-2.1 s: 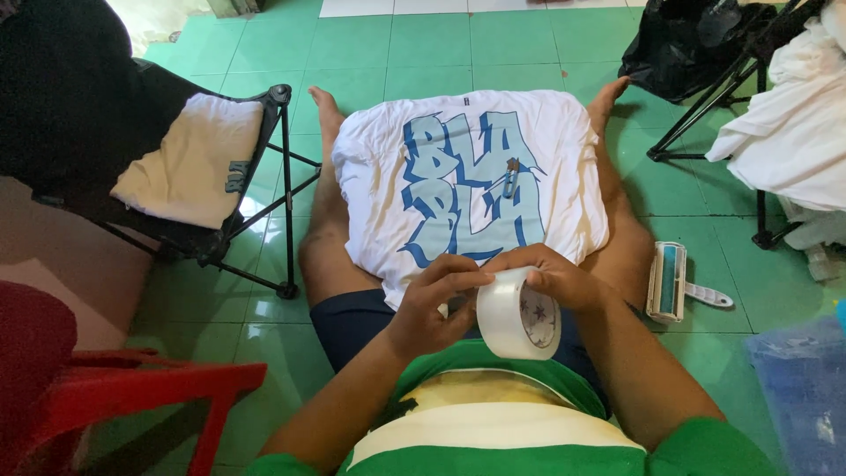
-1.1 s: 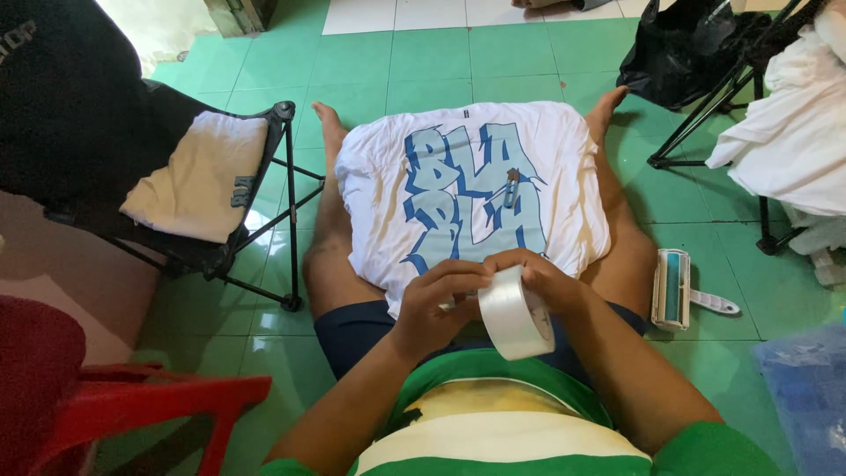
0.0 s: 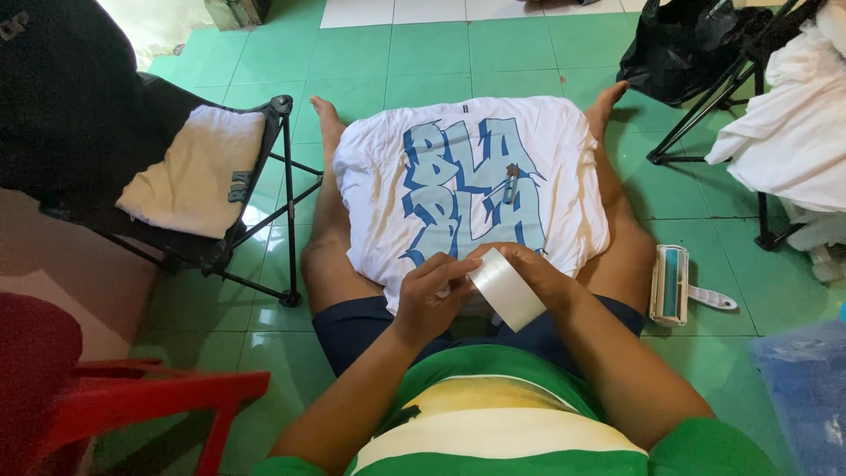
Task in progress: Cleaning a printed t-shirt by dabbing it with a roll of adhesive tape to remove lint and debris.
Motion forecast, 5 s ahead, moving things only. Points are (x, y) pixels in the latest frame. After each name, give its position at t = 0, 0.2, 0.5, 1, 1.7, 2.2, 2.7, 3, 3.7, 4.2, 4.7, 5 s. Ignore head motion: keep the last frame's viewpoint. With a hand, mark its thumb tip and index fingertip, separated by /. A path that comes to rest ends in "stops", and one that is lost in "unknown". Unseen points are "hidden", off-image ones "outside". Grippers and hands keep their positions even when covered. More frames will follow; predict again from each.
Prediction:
roll of clear adhesive tape: (506, 290) (509, 294) (510, 296) (524, 304) (520, 300) (526, 303) (514, 293) (505, 282) (513, 284) (512, 274) (507, 276) (510, 286)
left hand: (475, 280)/(478, 265) (481, 285)/(475, 267) (484, 288)/(469, 271) (490, 295)/(483, 289) (486, 288)/(483, 272) (493, 296)/(481, 291) (481, 282)/(480, 265) (477, 270)/(472, 253) (490, 290)/(495, 250) (491, 292)/(483, 246) (493, 304)/(476, 254) (500, 317)/(485, 259)
right hand: (506, 244)/(467, 267) (508, 251)/(463, 271) (496, 259)/(460, 271) (528, 262)/(479, 281) (522, 262)/(479, 275) (510, 277)/(480, 282) (495, 275)/(462, 281) (498, 247)/(476, 261) (520, 240)/(479, 259) (518, 243)/(483, 245) (506, 256)/(486, 244) (511, 266)/(484, 253)

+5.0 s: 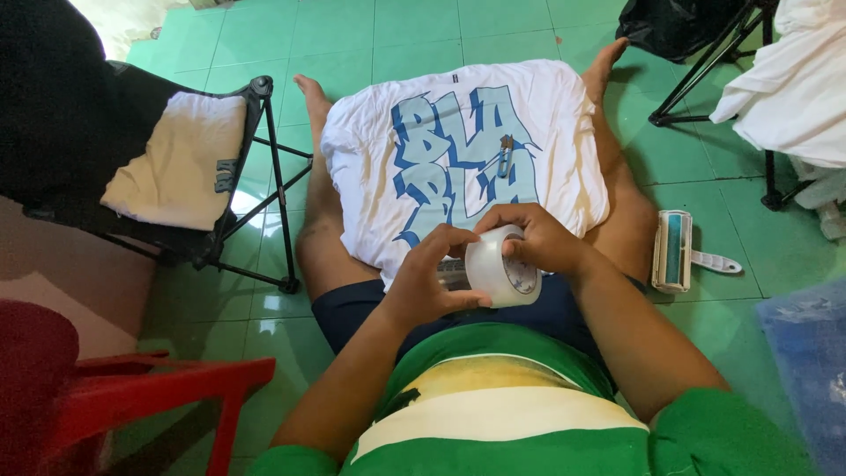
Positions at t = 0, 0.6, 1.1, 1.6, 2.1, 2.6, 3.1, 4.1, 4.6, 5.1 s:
roll of clear adhesive tape: (502, 267) (509, 275) (518, 289) (510, 285) (512, 288) (515, 285) (484, 276) (493, 272) stops
left hand: (493, 299)/(475, 241) (474, 259)/(477, 243) (484, 279)/(474, 269) (480, 272)/(477, 256) (485, 273)/(478, 261) (477, 265)/(485, 248) (456, 245)/(465, 231) (467, 254)/(464, 247) (461, 250)/(471, 237) (464, 254)/(462, 239)
right hand: (502, 246)/(475, 233) (516, 243)/(472, 250) (519, 249)/(469, 267) (523, 256)/(466, 258) (525, 261)/(471, 253) (531, 261)/(471, 255) (483, 248)/(452, 231) (468, 244)/(457, 251) stops

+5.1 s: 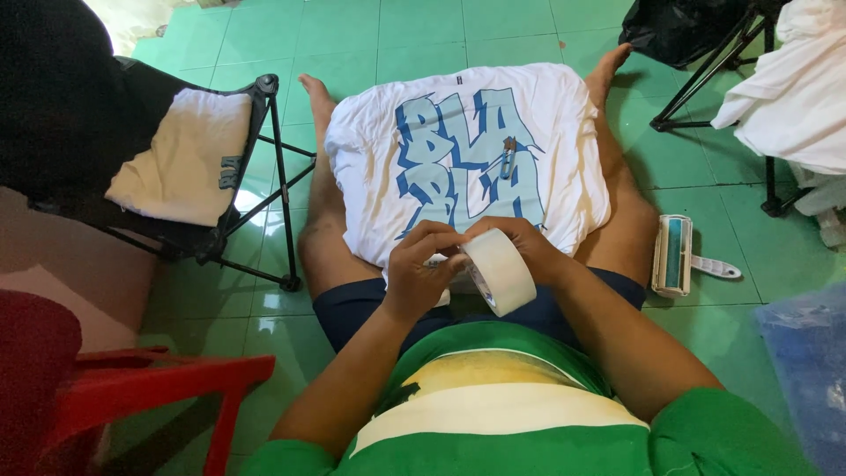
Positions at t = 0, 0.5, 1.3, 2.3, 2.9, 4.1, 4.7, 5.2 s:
roll of clear adhesive tape: (497, 272) (507, 273) (513, 265) (511, 266) (514, 265) (515, 237) (518, 245) (523, 245)
left hand: (468, 251)/(465, 236) (477, 260)/(465, 260) (483, 252)/(472, 242) (477, 251)/(475, 241) (482, 252)/(488, 242) (486, 227)/(477, 218) (488, 240)/(493, 213) (488, 246)/(479, 227)
right hand: (473, 243)/(461, 244) (479, 251)/(466, 248) (482, 235)/(475, 233) (479, 256)/(475, 244) (480, 241)/(474, 240) (486, 234)/(471, 204) (485, 231)/(480, 221) (497, 237)/(477, 214)

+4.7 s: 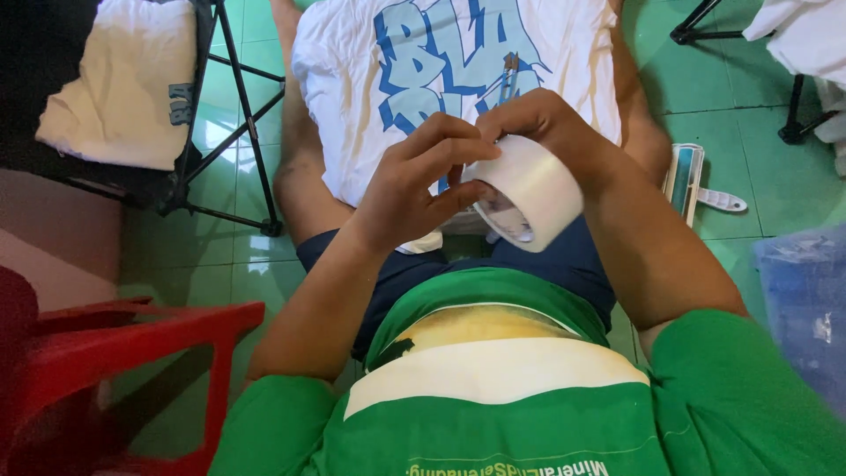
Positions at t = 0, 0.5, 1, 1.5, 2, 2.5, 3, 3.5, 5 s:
left hand: (488, 187)/(495, 154) (488, 196)/(477, 172) (484, 181)/(491, 156) (486, 183)/(472, 178) (484, 182)/(502, 153) (492, 194)/(490, 168) (485, 188)/(483, 162) (492, 191)/(495, 168) (482, 181)/(486, 171)

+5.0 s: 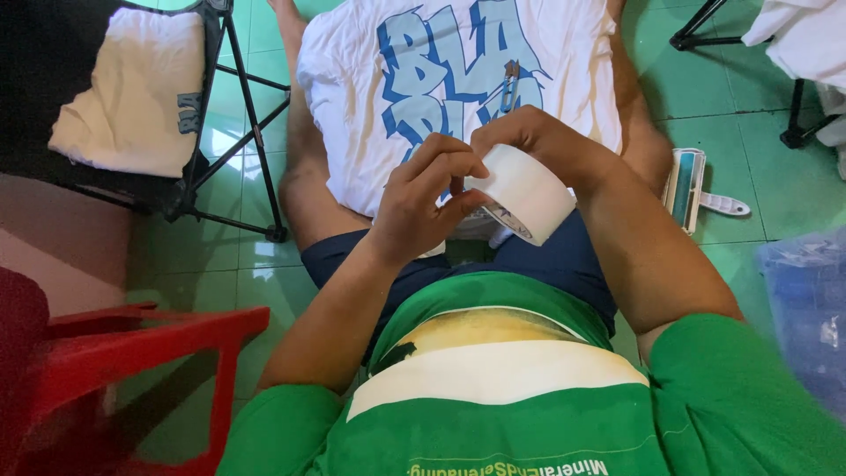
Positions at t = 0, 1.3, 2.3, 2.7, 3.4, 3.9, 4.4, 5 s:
roll of clear adhesive tape: (520, 194) (528, 193) (480, 149) (480, 145) (493, 153) (492, 171) (483, 166) (496, 157)
left hand: (485, 184)/(489, 174) (483, 187)/(489, 188) (450, 136)/(454, 122) (463, 143)/(458, 124) (453, 161)/(457, 153) (454, 177)/(456, 182) (445, 169)/(448, 170) (457, 180)/(462, 165)
right hand: (482, 185)/(465, 171) (484, 185)/(471, 187) (479, 137)/(461, 100) (483, 139)/(485, 125) (490, 157)/(495, 136) (492, 180)/(489, 156) (477, 170)/(481, 150) (496, 167)/(494, 139)

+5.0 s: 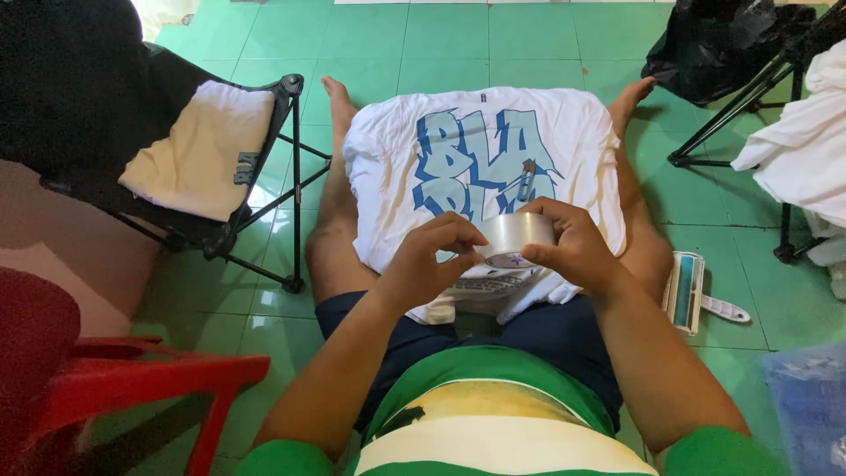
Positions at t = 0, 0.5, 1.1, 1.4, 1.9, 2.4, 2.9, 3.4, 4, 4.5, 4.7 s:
roll of clear adhesive tape: (516, 239) (520, 238) (523, 231) (521, 241) (517, 252) (510, 240) (516, 246) (510, 257) (510, 237) stops
left hand: (480, 255)/(486, 242) (484, 246)/(487, 247) (486, 244)/(496, 229) (483, 251)/(491, 243) (485, 254)/(484, 260) (471, 248)/(482, 229) (479, 255)/(485, 250) (477, 259)/(476, 264) (475, 253)/(480, 228) (473, 254)/(475, 233) (472, 245)/(476, 221)
right hand: (516, 247)/(514, 224) (517, 247)/(516, 223) (525, 238)/(527, 216) (521, 250)/(524, 226) (513, 265)/(512, 237) (504, 249)/(509, 224) (510, 258)/(514, 230) (503, 273)/(504, 240) (505, 246)/(510, 224) (507, 246)/(508, 229) (510, 240)/(510, 226)

